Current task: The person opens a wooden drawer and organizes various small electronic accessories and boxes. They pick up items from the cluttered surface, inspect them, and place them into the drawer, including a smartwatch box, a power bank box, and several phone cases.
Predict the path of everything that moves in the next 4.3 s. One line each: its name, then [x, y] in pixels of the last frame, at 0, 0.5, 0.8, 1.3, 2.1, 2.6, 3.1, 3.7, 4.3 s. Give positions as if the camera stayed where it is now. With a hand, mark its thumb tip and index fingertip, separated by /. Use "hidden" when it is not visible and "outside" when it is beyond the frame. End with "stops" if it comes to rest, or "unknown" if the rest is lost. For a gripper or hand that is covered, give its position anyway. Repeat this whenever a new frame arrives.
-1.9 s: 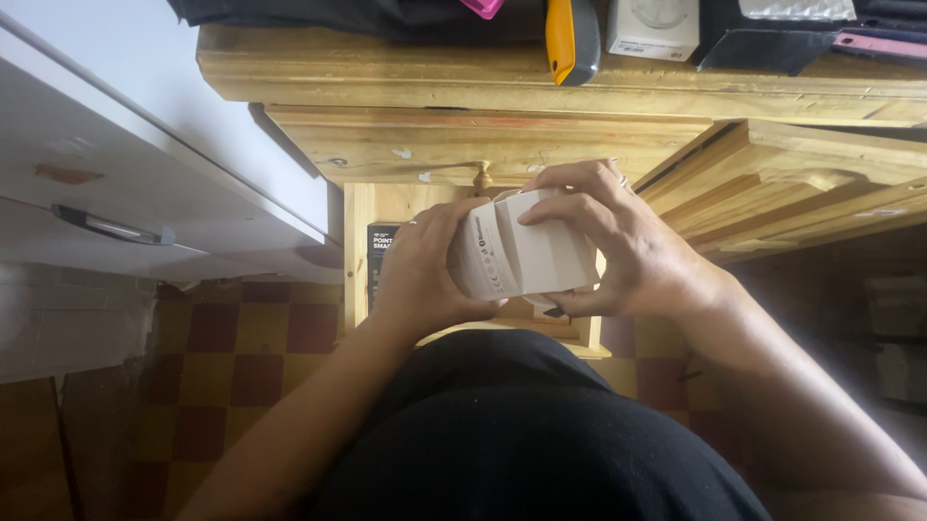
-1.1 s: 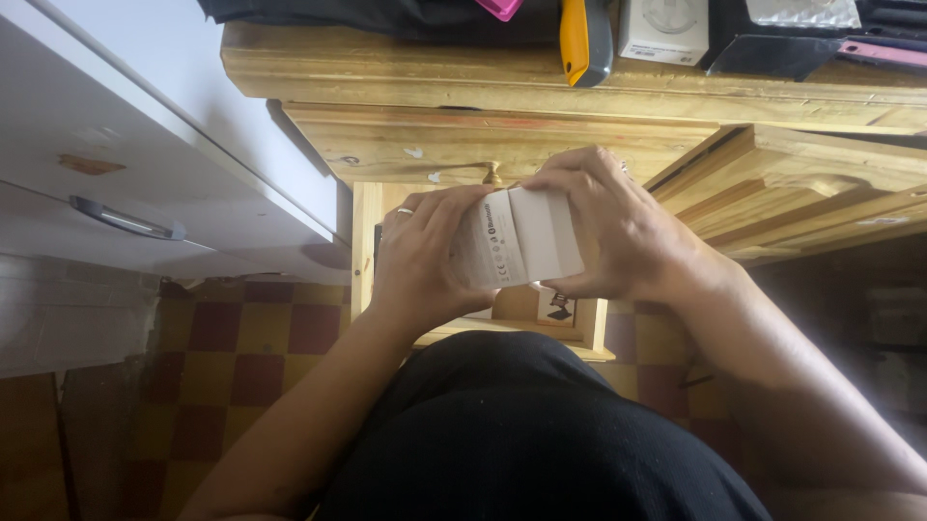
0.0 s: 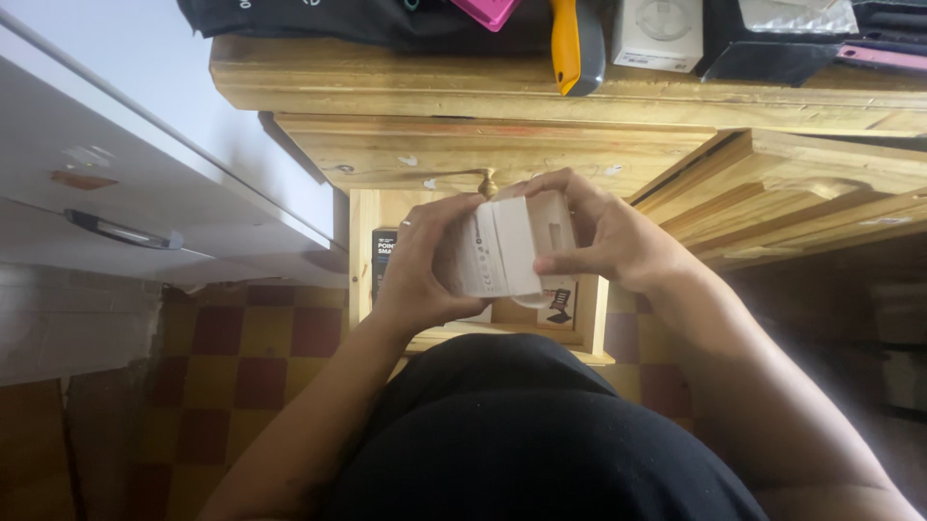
tall white smartwatch box: [513, 247] [514, 250] [515, 248] [509, 237] [512, 247] [516, 241] [504, 271] [507, 310] [518, 301]
left hand: [491, 296]/[477, 201] [499, 299]/[488, 202] [501, 287]/[493, 205] [509, 276]/[484, 201] [514, 280]/[482, 220] [510, 280]/[495, 202] [522, 291]/[492, 202] [520, 317]/[498, 262] [494, 271]/[488, 233]
right hand: [537, 274]/[528, 199] [529, 258]/[523, 204] [522, 250]/[519, 181] [544, 216]/[525, 169] [537, 238]/[519, 221] [532, 237]/[524, 207] [547, 263]/[520, 178] [514, 301]/[507, 231] [535, 270]/[535, 241]

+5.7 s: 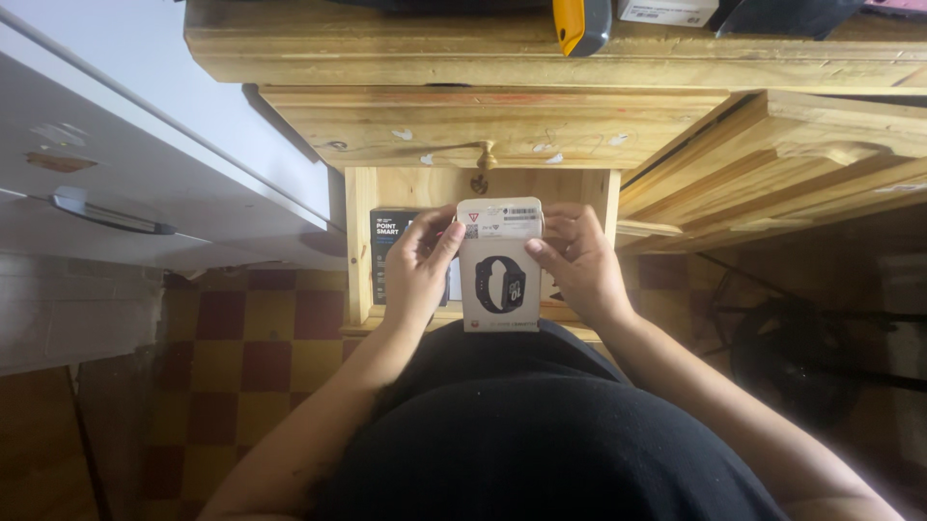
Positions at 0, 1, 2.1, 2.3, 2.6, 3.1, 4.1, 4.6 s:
tall white smartwatch box: [500, 269] [501, 284] [502, 236] [504, 238] [509, 250] [513, 247] [511, 250] [523, 230]
left hand: [462, 228]/[459, 217] [483, 249]/[480, 233] [419, 282]/[412, 275] [420, 287]/[416, 279] [440, 279]/[435, 269] [453, 283]/[449, 273] [466, 290]/[458, 276] [480, 300]/[471, 289]
right hand: [531, 244]/[545, 213] [513, 260]/[514, 232] [508, 241]/[507, 212] [507, 244]/[504, 220] [513, 257]/[513, 235] [517, 246]/[511, 235] [522, 248]/[504, 239] [541, 246]/[530, 232]

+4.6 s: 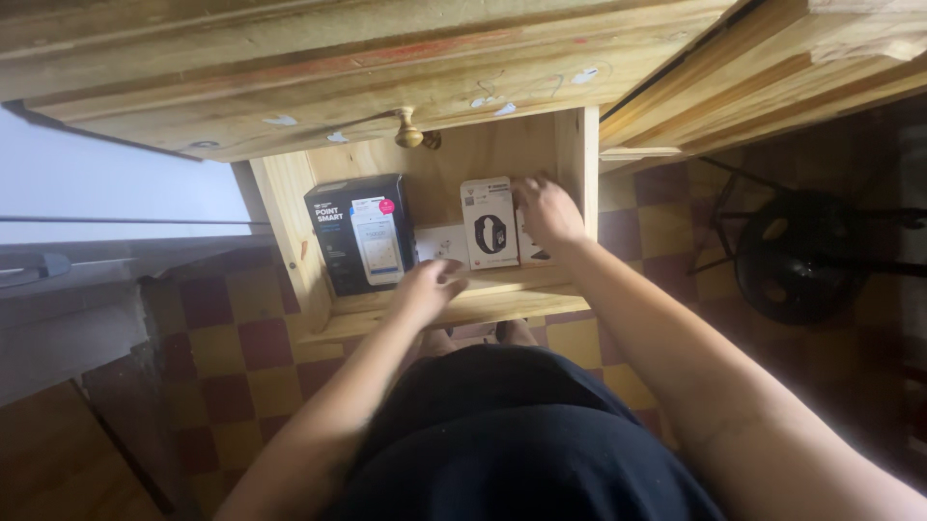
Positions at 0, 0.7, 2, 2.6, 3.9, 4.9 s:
square white fitness band box: hidden hidden hidden [516, 248] [537, 128] [540, 138]
left hand: [466, 284]/[454, 269] [490, 272]/[488, 253] [500, 313]/[491, 266] [487, 251]/[473, 227] [495, 134]/[481, 103] [512, 160]/[518, 117]
right hand: [529, 209]/[514, 192] [519, 262]/[509, 228] unknown

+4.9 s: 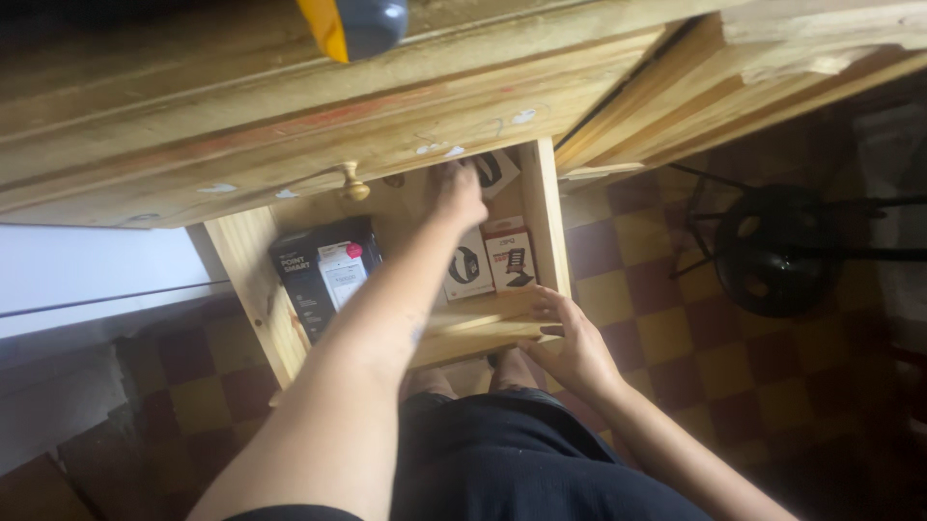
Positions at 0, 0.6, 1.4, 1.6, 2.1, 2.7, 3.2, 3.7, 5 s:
square white fitness band box: [490, 174] [484, 272] [503, 273] stops
black box with red label: hidden hidden hidden outside outside outside [545, 284] [458, 316] [487, 181]
white bubble-wrap LCD packet: hidden hidden hidden outside outside outside [564, 140] [506, 218] [584, 290]
left hand: [468, 196]/[469, 155] [468, 292]/[486, 231] [477, 301]/[447, 244] [444, 311]/[415, 260] [408, 342]/[375, 295] [410, 343]/[378, 285] [440, 351]/[459, 224] [465, 347]/[434, 246] [458, 163]/[441, 132]
right hand: [523, 345]/[537, 288] [530, 318]/[548, 272] [534, 307]/[539, 276] [528, 290]/[535, 256] outside outside [656, 353]/[781, 235] [531, 297]/[586, 224] [589, 322]/[595, 302]

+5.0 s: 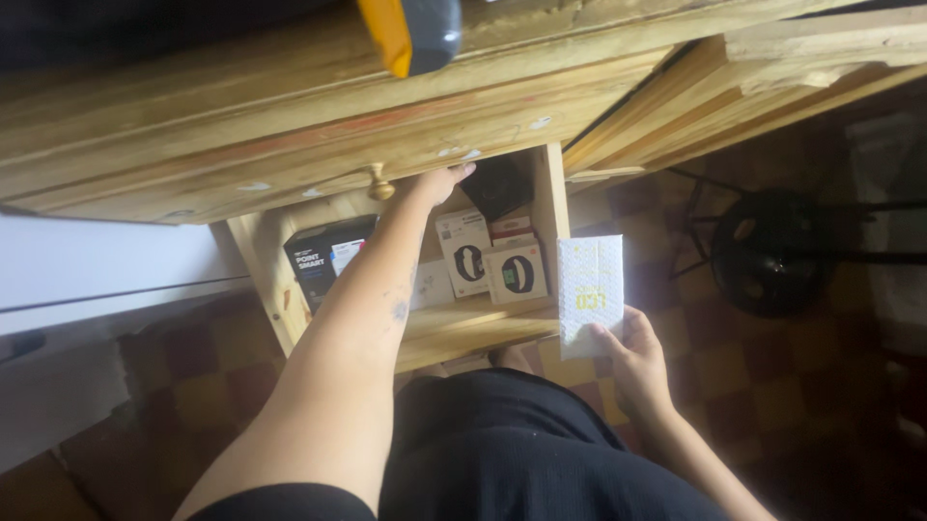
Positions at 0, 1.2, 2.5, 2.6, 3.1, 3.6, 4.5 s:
black box with red label: [497, 185] [516, 202] [495, 206] stops
white bubble-wrap LCD packet: [591, 294] [585, 269] [428, 268] [423, 269] [396, 231] [386, 226] [386, 226]
left hand: [468, 167]/[452, 136] [486, 167]/[480, 155] [382, 348]/[377, 322] [371, 347]/[365, 321] [339, 368]/[340, 344] [311, 377]/[311, 348] [397, 354]/[399, 316]
right hand: [597, 326]/[603, 306] [594, 301]/[605, 282] [461, 290]/[467, 275] [459, 288]/[467, 274] [425, 254]/[431, 237] [417, 246]/[426, 206] [552, 115]/[605, 78]

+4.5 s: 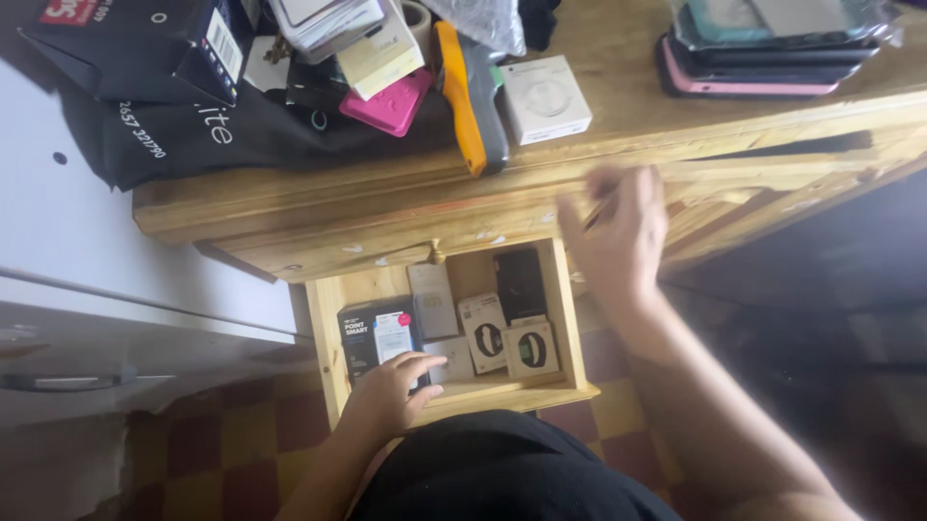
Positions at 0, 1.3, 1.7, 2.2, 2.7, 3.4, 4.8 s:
small white cable box: [545, 98] [468, 325] [460, 357] [448, 365] [449, 374] [422, 377] [422, 377]
clear plastic case with printed card: [327, 17] [327, 17] [327, 17] [327, 17] [327, 17] [327, 17] [363, 44]
small cream cardboard box: [380, 55] [380, 55] [380, 55] [380, 55] [380, 55] [380, 55] [419, 138]
left hand: [439, 390]/[441, 359] [452, 340]/[441, 318] [443, 361]/[436, 336] [371, 400]/[363, 380] [361, 404]/[356, 385] [388, 371]/[384, 350] [383, 349]/[387, 311]
right hand: [558, 206]/[588, 185] [487, 364]/[490, 308] [479, 356]/[476, 322] [462, 362]/[463, 343] [467, 366]/[466, 353] [460, 266]/[459, 244] [434, 31]/[406, 28]

